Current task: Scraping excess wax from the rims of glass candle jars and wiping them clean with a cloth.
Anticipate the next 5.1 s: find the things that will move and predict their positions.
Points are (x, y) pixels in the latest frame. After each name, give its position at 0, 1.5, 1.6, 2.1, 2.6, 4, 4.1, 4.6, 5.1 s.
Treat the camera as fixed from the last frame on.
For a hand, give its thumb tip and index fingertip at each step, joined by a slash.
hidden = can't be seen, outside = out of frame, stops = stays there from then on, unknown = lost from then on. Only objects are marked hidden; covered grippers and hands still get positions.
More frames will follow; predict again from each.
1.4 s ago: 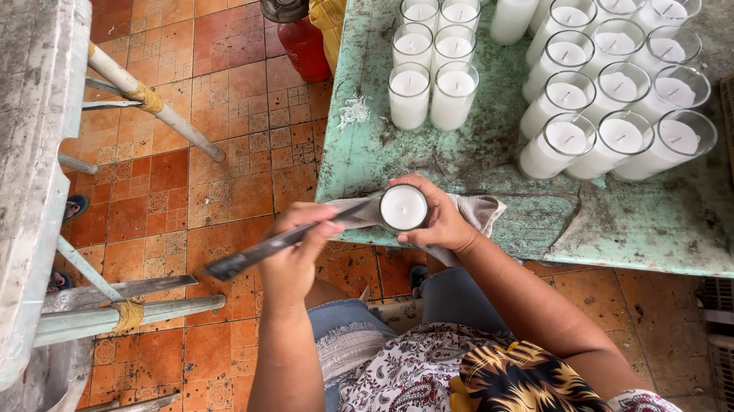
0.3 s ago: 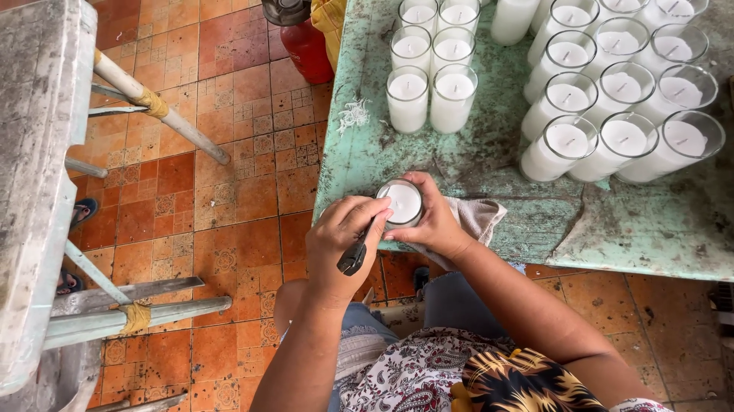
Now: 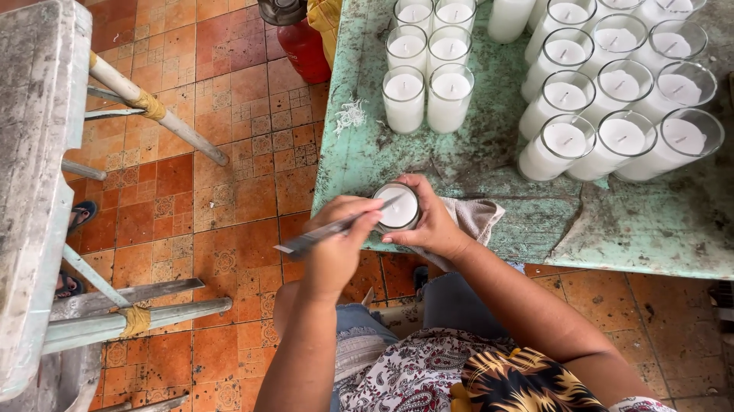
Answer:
white candle in glass jar: (397, 208) (371, 213) (370, 212) (369, 211) (370, 210) (371, 204) (377, 204) (383, 207) (391, 210)
black-handled knife: (335, 228) (366, 204) (371, 200) (378, 199) (390, 199) (253, 225) (277, 233) (324, 252) (325, 258)
left hand: (377, 208)/(381, 200) (361, 200)/(364, 198) (365, 202)/(364, 196) (363, 201)/(355, 200) (377, 206)/(364, 201) (291, 209)/(287, 199) (317, 212)/(315, 203) (352, 218)/(352, 211) (366, 221)/(368, 215)
right hand: (378, 242)/(393, 186) (363, 234)/(362, 185) (366, 231)/(365, 188) (366, 230)/(360, 195) (365, 234)/(362, 201) (372, 236)/(361, 188) (372, 238)/(365, 189) (378, 237)/(374, 186) (384, 242)/(378, 192)

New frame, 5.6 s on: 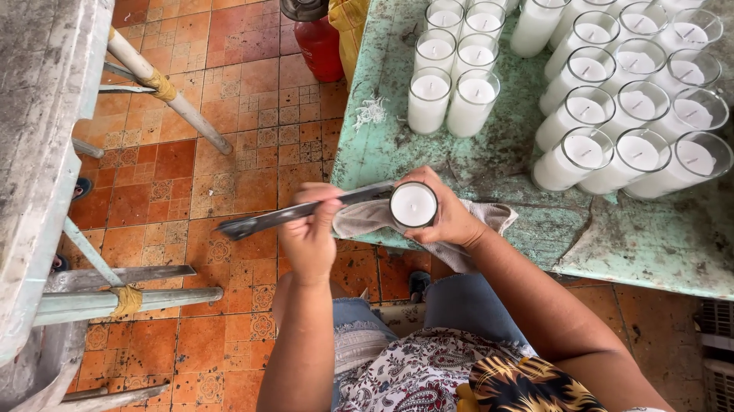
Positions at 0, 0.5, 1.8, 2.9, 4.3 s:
white candle in glass jar: (414, 206) (414, 199) (417, 205) (419, 208) (483, 161)
black-handled knife: (304, 209) (308, 244) (371, 219) (368, 206) (390, 157)
left hand: (334, 196)/(339, 194) (345, 227)/(348, 219) (406, 197)/(413, 188) (415, 197)/(416, 194) (392, 191)/(384, 189)
right hand: (406, 238)/(401, 183) (394, 234)/(414, 175) (412, 238)/(402, 182) (420, 238)/(403, 186) (446, 175)/(494, 140)

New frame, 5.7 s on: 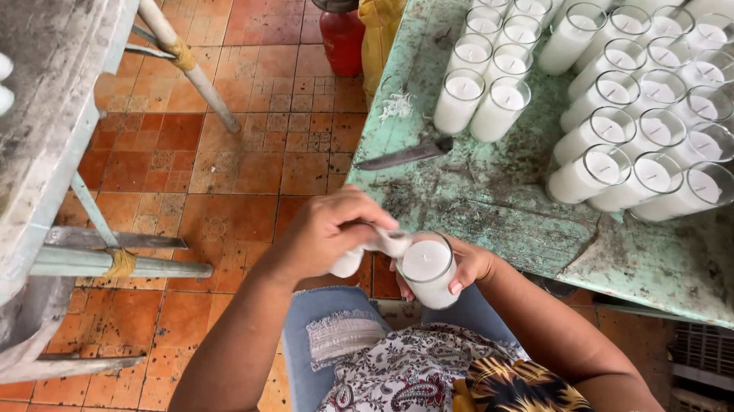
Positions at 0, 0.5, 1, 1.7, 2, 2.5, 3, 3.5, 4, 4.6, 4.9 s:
white candle in glass jar: (429, 270) (426, 290) (419, 243) (428, 264) (420, 288) (424, 256) (425, 253) (432, 254) (449, 246) (428, 252) (427, 254)
pale grey cloth: (369, 246) (349, 211) (394, 241) (326, 189) (413, 235) (394, 237) (372, 255) (374, 276) (330, 204) (392, 241) (386, 262)
left hand: (384, 228)/(396, 227) (432, 267)/(426, 262) (410, 213)/(398, 217) (322, 182)/(320, 182) (414, 242)/(428, 250) (412, 231)/(412, 218) (386, 242)/(377, 225) (383, 227)/(383, 228) (281, 212)/(293, 180) (401, 234)/(410, 214) (396, 254)/(395, 224)
right hand: (453, 301)/(390, 268) (447, 308)/(409, 296) (413, 283)/(406, 230) (441, 306)/(393, 258) (446, 318)/(398, 295) (458, 234)/(411, 259) (448, 260)/(414, 229) (431, 293)/(438, 230) (476, 284)/(470, 215) (475, 226)/(409, 263) (442, 226)/(410, 248)

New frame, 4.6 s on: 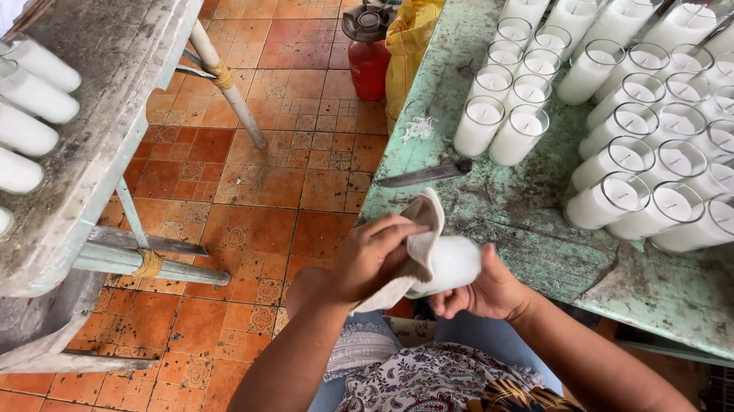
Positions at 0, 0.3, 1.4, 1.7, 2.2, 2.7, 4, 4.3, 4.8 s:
white candle in glass jar: (447, 264) (446, 267) (449, 249) (447, 243) (441, 243) (435, 243) (417, 247) (412, 240) (405, 257)
pale grey cloth: (413, 252) (405, 272) (397, 293) (382, 267) (392, 287) (372, 258) (390, 248) (376, 249) (365, 252)
left hand: (423, 243)/(431, 226) (417, 262)/(417, 235) (407, 216)/(405, 238) (395, 225)/(394, 222) (382, 203)/(403, 220) (389, 217)/(383, 214) (361, 249)/(393, 216) (336, 217)/(367, 200) (329, 204)/(375, 199)
right hand: (493, 241)/(428, 275) (461, 241)/(428, 261) (455, 285)/(463, 225) (520, 220)/(435, 255) (453, 271)/(446, 248) (450, 282)/(450, 217) (446, 232)/(399, 269) (417, 256)/(417, 231) (422, 263)/(383, 259)

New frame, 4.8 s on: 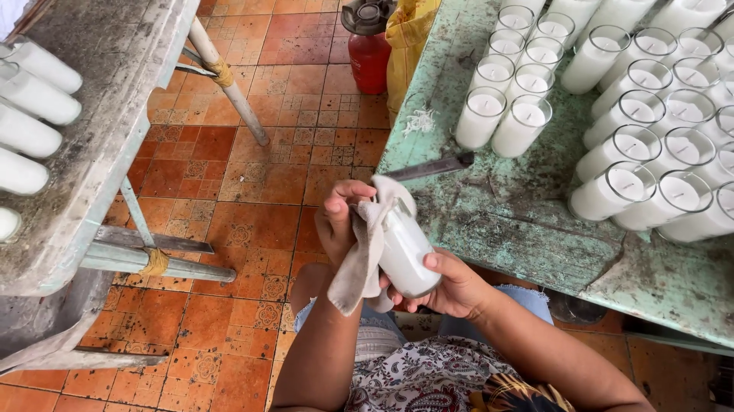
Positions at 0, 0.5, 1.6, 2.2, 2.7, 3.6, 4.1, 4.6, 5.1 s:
white candle in glass jar: (406, 254) (406, 261) hidden hidden (462, 238) (457, 212) (453, 216) (453, 214) (457, 211)
pale grey cloth: (365, 250) (368, 247) (416, 248) (424, 241) (333, 240) (499, 217) stops
left hand: (327, 202)/(374, 196) (339, 183)/(383, 190) (401, 182)/(398, 195) (424, 186)/(414, 175) (391, 195)/(384, 185) (419, 164)/(430, 155) (443, 223)/(452, 213) (345, 157)/(329, 171) (404, 173)/(400, 170)
right hand: (423, 260)/(384, 256) (417, 295)/(396, 216) (412, 283)/(400, 211) (394, 271)/(445, 182) (420, 257)/(465, 205) (429, 233)/(462, 189) (429, 240)/(450, 195) (429, 239)/(450, 192) (431, 236)/(454, 189)

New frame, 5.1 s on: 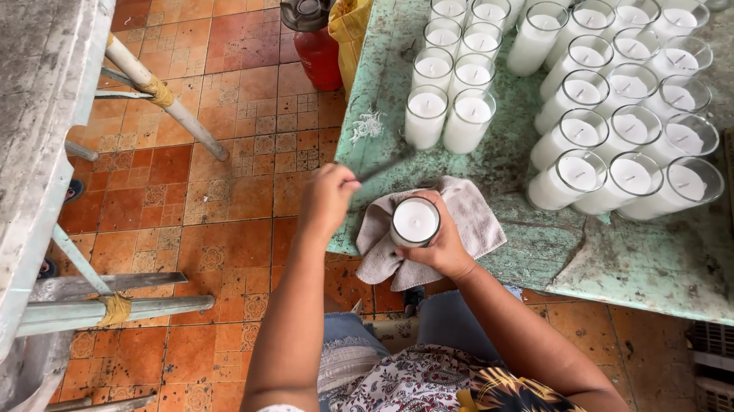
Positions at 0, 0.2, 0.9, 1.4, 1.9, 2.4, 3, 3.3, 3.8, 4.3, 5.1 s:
black-handled knife: (376, 169) (286, 191) (284, 294) (333, 237) (384, 228) (317, 222) (292, 255) (344, 234) (383, 234) (386, 230) (304, 245)
left hand: (359, 185)/(354, 183) (316, 193)/(309, 196) (314, 277)/(322, 268) (350, 243)/(359, 239) (386, 243)/(375, 245) (335, 225)/(335, 236) (323, 242)/(331, 235) (381, 213)/(373, 199) (406, 211)/(406, 214) (406, 208)/(410, 214) (352, 232)/(352, 231)

